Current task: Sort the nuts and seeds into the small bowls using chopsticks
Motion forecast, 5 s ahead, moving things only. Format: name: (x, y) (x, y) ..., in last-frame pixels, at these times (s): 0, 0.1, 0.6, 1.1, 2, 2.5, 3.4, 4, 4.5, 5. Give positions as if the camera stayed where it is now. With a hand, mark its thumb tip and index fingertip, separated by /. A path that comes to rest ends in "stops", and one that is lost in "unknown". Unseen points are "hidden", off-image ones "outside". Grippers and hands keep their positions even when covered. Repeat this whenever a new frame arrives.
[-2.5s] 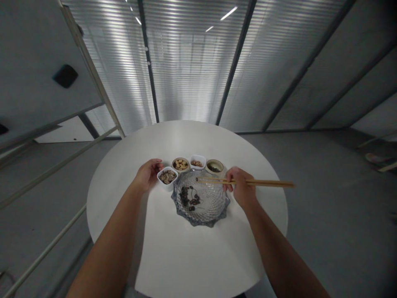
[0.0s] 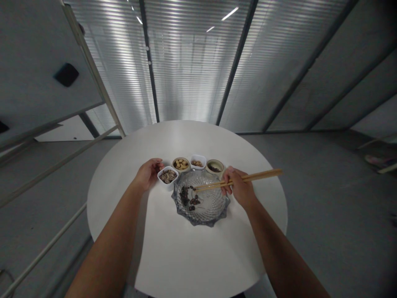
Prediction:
pair of wooden chopsticks: (239, 180) (244, 179) (251, 177) (242, 180) (265, 177) (241, 180) (236, 183) (239, 182) (238, 182) (255, 178)
small dark seed: (194, 189) (196, 183) (201, 194) (199, 194) hidden hidden hidden hidden hidden hidden
small dark seed: hidden hidden hidden hidden hidden hidden (194, 196) (195, 194) (196, 195) (201, 175)
right hand: (228, 167)/(227, 183) (236, 164)/(231, 179) (243, 164)/(238, 179) (227, 170)/(230, 184) (263, 161)/(248, 171) (232, 169)/(230, 184) (222, 177)/(224, 188) (230, 169)/(227, 184) (225, 171)/(225, 186) (253, 163)/(242, 177)

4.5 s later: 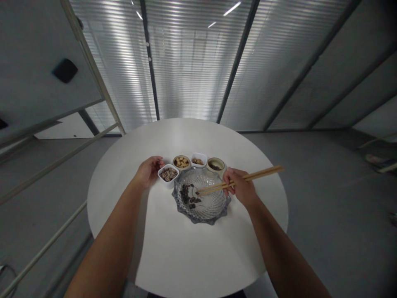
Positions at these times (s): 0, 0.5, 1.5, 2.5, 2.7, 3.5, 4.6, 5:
pair of wooden chopsticks: (241, 180) (259, 176) (236, 181) (237, 182) (238, 182) (239, 182) (239, 185) (236, 185)
small dark seed: (197, 193) (203, 172) hidden hidden hidden hidden hidden hidden
right hand: (227, 169)/(227, 184) (257, 160)/(245, 175) (222, 170)/(221, 184) (224, 169)/(221, 184) (224, 169)/(221, 184) (224, 170)/(222, 184) (227, 175)/(226, 191) (224, 174)/(222, 189)

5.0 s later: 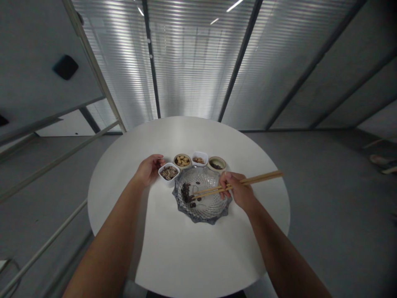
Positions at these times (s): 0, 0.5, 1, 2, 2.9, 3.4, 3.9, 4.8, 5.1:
pair of wooden chopsticks: (238, 185) (236, 185) (235, 189) (262, 178) (241, 184) (235, 188) (236, 186) stops
right hand: (227, 173)/(224, 189) (223, 173)/(222, 189) (223, 176)/(219, 192) (271, 162)/(244, 175) (229, 171)/(224, 188) (221, 177)/(216, 191) (228, 174)/(218, 190) (221, 174)/(216, 190) (227, 173)/(218, 189)

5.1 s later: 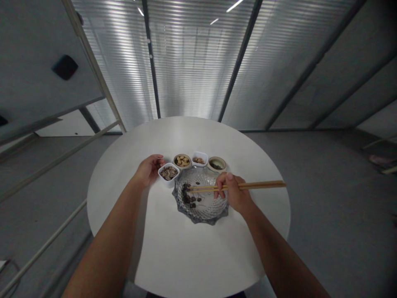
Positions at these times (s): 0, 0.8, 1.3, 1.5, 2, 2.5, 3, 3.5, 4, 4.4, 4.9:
pair of wooden chopsticks: (238, 187) (254, 182) (251, 182) (251, 182) (258, 182) (267, 181) (244, 183) (251, 187) (272, 183) (243, 186) (234, 186)
small dark seed: (189, 189) (202, 185) (202, 185) (203, 184) (202, 178) hidden hidden hidden hidden hidden hidden
right hand: (227, 173)/(218, 190) (240, 168)/(232, 183) (236, 168)/(231, 185) (236, 169)/(231, 185) (245, 166)/(236, 182) (255, 164)/(245, 176) (228, 169)/(225, 184) (236, 170)/(229, 185) (270, 165)/(251, 173) (225, 173)/(225, 186) (217, 175)/(218, 188)

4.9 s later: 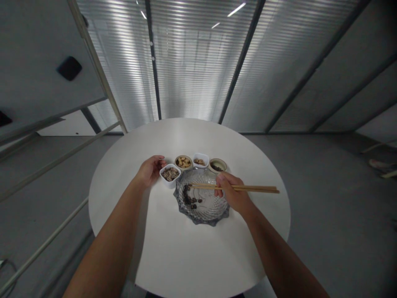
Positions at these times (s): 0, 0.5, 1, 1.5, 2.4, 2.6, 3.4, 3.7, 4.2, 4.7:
pair of wooden chopsticks: (234, 188) (240, 188) (272, 182) (239, 188) (238, 191) (252, 190) (242, 190) (236, 193) (233, 193) (266, 189)
small dark seed: hidden hidden hidden hidden hidden hidden hidden (187, 186) (189, 185) (213, 160)
right hand: (219, 177)/(219, 190) (227, 174)/(222, 188) (266, 165)/(254, 175) (226, 174)/(223, 188) (223, 178)/(219, 192) (243, 172)/(232, 183) (227, 176)/(224, 190) (218, 180)/(218, 194) (216, 181)/(215, 193) (258, 170)/(245, 179)

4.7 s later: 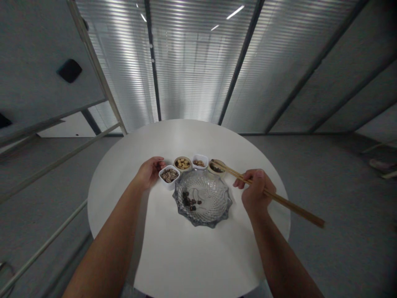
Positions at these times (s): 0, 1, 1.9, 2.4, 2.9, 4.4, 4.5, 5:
pair of wooden chopsticks: (265, 190) (234, 194) (232, 191) (240, 191) (275, 190) (273, 186) (273, 188) (233, 196)
small dark seed: hidden hidden (186, 194) (190, 185) hidden hidden hidden hidden
right hand: (258, 171)/(244, 180) (214, 184)/(217, 197) (217, 180)/(217, 194) (233, 179)/(222, 191) (267, 170)/(253, 179) (267, 167)/(254, 176) (264, 168)/(253, 177) (216, 184)/(215, 198)

